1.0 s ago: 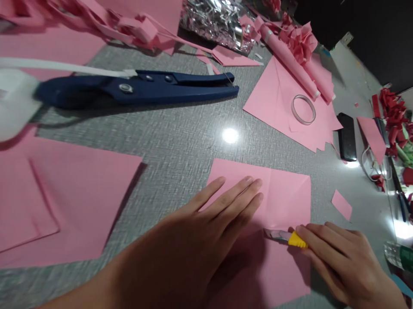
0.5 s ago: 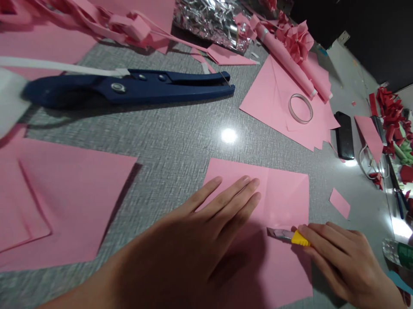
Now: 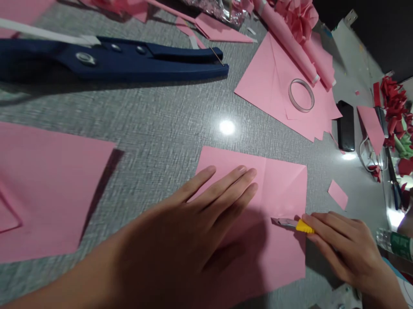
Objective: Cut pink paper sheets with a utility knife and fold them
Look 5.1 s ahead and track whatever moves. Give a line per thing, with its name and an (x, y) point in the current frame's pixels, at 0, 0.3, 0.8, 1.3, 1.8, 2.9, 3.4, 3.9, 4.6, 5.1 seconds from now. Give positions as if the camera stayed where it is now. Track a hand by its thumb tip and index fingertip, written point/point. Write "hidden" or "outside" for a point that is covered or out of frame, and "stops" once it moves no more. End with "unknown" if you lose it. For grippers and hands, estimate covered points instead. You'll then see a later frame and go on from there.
yellow utility knife: (304, 227) (307, 228) (310, 228) (314, 227) (320, 227) (330, 225) (345, 212) (374, 202) (304, 166) (307, 169)
creased pink paper sheet: (257, 216) (257, 216) (257, 216) (257, 216) (257, 216) (257, 216) (247, 224) (235, 235) (223, 247) (184, 234)
pink paper half sheet: hidden hidden hidden hidden hidden hidden hidden (281, 192) (275, 179) (273, 174)
left hand: (249, 232)/(254, 193) (246, 232)/(256, 192) (239, 231)/(258, 191) (234, 231)/(256, 192) (237, 229)/(255, 193) (235, 229)/(256, 188) (236, 228)/(250, 208) (246, 223)/(264, 210) (235, 229)/(246, 212) (231, 210)/(236, 196)
right hand: (316, 236)/(299, 219) (320, 235)/(303, 220) (322, 236)/(306, 221) (326, 235)/(310, 221) (332, 233)/(316, 220) (340, 233)/(326, 221) (345, 218)/(344, 207) (349, 198)/(352, 190) (285, 174)/(279, 170) (293, 175)/(282, 164)

